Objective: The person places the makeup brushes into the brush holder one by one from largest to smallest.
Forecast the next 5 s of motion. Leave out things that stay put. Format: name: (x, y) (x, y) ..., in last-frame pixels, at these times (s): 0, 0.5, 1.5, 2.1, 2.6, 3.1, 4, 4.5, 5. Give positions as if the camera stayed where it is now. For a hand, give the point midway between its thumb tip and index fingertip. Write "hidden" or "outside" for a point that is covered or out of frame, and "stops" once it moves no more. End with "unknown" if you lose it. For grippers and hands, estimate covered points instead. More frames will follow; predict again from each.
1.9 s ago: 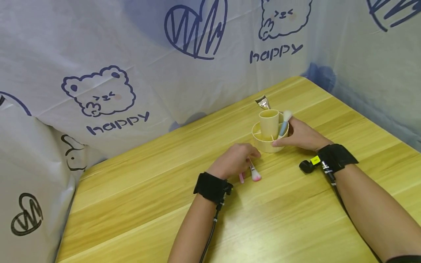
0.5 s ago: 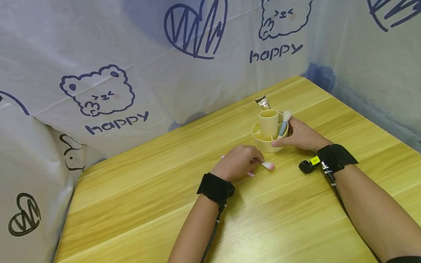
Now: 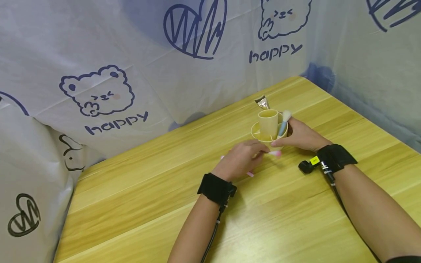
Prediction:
larger pink-tipped makeup brush: (269, 153) (255, 132) (254, 130) (269, 140) stops
smaller pink-tipped makeup brush: (249, 173) (249, 173) (249, 173) (249, 173) (249, 173) (249, 173) (249, 173) (249, 173) (238, 169)
left hand: (262, 152) (253, 134) (256, 132) (255, 134) (254, 137) (252, 143) (243, 154) (233, 157) (229, 166)

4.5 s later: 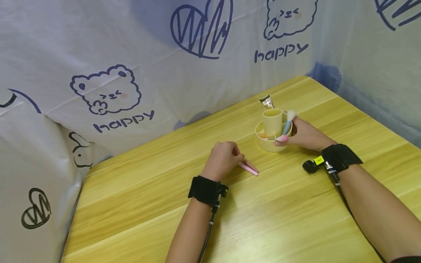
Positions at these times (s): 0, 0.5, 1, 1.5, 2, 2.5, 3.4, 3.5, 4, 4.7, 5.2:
smaller pink-tipped makeup brush: (244, 166) (244, 165) (241, 167) (237, 168) (232, 168) (228, 161) (236, 142) (237, 141) (242, 139) (248, 138) (249, 132)
left hand: (237, 156) (234, 165) (233, 166) (232, 163) (230, 164) (229, 156) (235, 143) (236, 141) (242, 139) (247, 139) (250, 133)

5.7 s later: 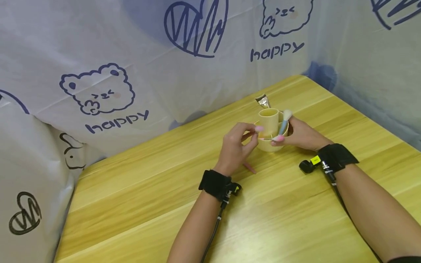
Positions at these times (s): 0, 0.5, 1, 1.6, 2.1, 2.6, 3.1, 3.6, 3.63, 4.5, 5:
smaller pink-tipped makeup brush: (251, 133) (253, 133) (257, 132) (272, 138) stops
left hand: (253, 133) (257, 133) (258, 133) (256, 133) (252, 136) (246, 139) (238, 144) (237, 153) (238, 154) (237, 161) (239, 162)

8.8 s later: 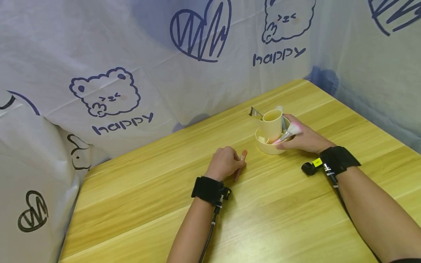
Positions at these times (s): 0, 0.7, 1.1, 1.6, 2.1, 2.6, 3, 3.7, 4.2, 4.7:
thin rose-brown makeup brush: (240, 165) (240, 165) (240, 164) (240, 163) (243, 155) (247, 149) (251, 144) (255, 136) stops
left hand: (239, 166) (238, 167) (238, 167) (237, 166) (240, 160) (246, 151) (250, 144) (254, 136) (257, 135) (259, 136)

